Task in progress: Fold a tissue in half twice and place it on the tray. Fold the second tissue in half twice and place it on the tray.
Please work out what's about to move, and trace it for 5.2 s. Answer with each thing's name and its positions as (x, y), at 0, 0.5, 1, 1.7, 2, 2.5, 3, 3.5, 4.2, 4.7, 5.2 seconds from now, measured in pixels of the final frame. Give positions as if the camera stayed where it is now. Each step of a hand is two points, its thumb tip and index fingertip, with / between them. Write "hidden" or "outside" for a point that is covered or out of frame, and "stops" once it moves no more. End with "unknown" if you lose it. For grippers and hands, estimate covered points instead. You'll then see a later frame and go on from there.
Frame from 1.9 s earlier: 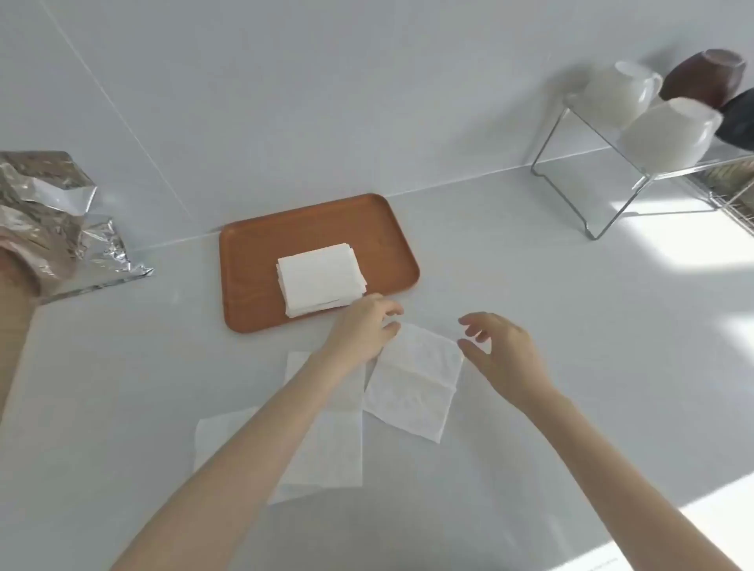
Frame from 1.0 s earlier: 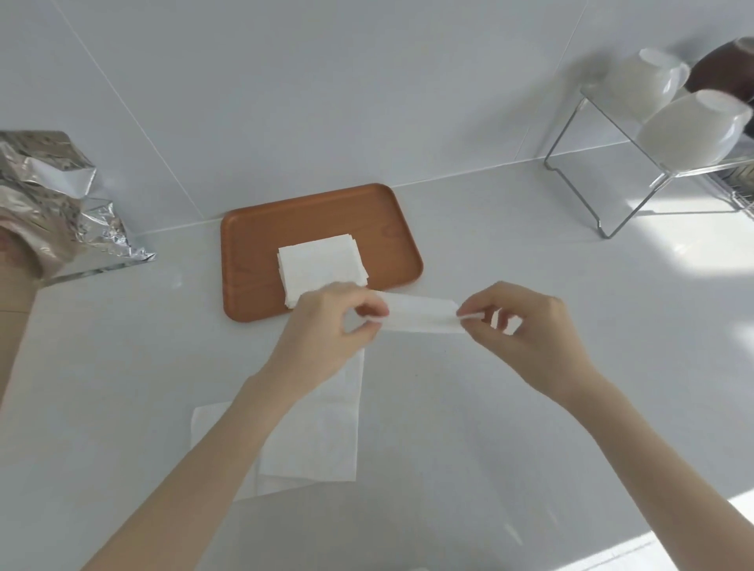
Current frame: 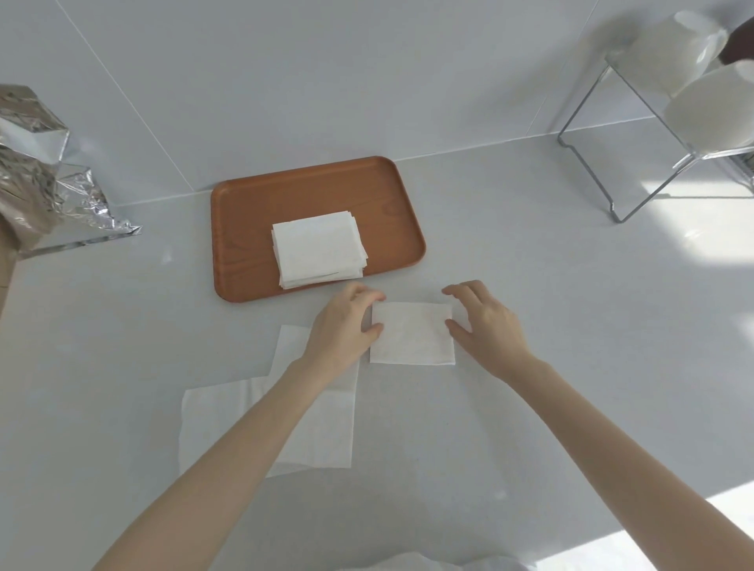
white paper tissue: (412, 333) (412, 333) (381, 312) (318, 240) stops
white paper tissue: (323, 410) (323, 410) (323, 410) (323, 410) (323, 410) (316, 396) (336, 298) (365, 361) (367, 331) (364, 331) (359, 324)
left hand: (380, 325)/(382, 301) (382, 364)/(383, 357) (341, 302)/(348, 304) (286, 222)/(280, 216) (271, 232)/(267, 226) (291, 334)/(288, 330) (286, 284)/(294, 267) (337, 419)/(344, 414) (324, 321)/(328, 310) (343, 373)/(342, 365) (326, 347)/(330, 347)
right hand: (452, 322)/(447, 294) (452, 370)/(451, 366) (426, 278)/(418, 284) (345, 209)/(341, 214) (346, 212)/(341, 212) (354, 334)/(355, 333) (389, 273)/(371, 263) (413, 401)/(404, 398) (391, 305)/(386, 289) (411, 361)/(406, 353) (400, 321)/(395, 322)

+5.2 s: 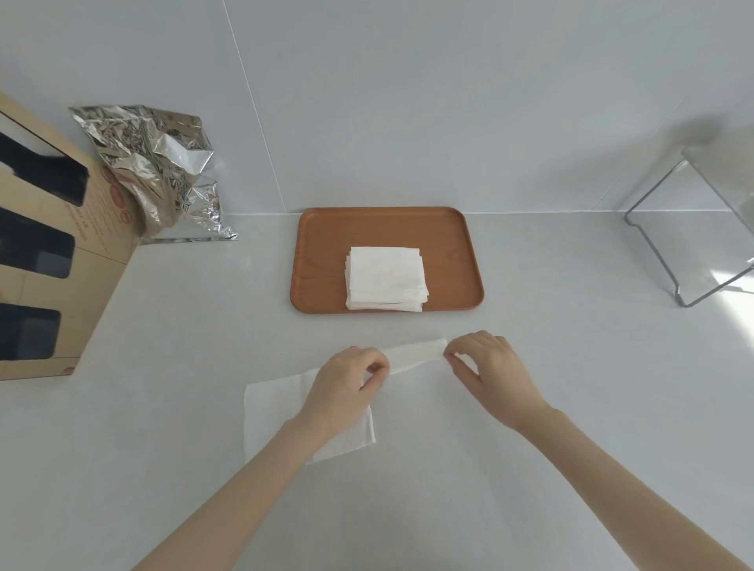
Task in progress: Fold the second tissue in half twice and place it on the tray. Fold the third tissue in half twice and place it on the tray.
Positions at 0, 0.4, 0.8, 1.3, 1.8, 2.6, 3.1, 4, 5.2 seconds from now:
white paper tissue: (415, 354) (395, 285) (386, 269) stops
white paper tissue: (286, 409) (286, 409) (286, 409) (286, 409) (309, 423) (365, 336) (381, 404) (383, 412) (383, 330)
left hand: (383, 368)/(386, 370) (359, 266)/(367, 261) (357, 245)/(361, 245) (350, 253)/(352, 242) (351, 362)/(361, 347) (331, 302)/(342, 295) (337, 353)/(334, 357) (345, 415)/(346, 416) (348, 317)/(355, 316)
right hand: (455, 359)/(450, 359) (430, 252)/(419, 253) (415, 243)/(406, 247) (414, 243)/(406, 242) (365, 409)/(374, 409) (412, 314)/(406, 305) (427, 337)/(430, 341) (426, 413)/(418, 411) (432, 319)/(428, 323)

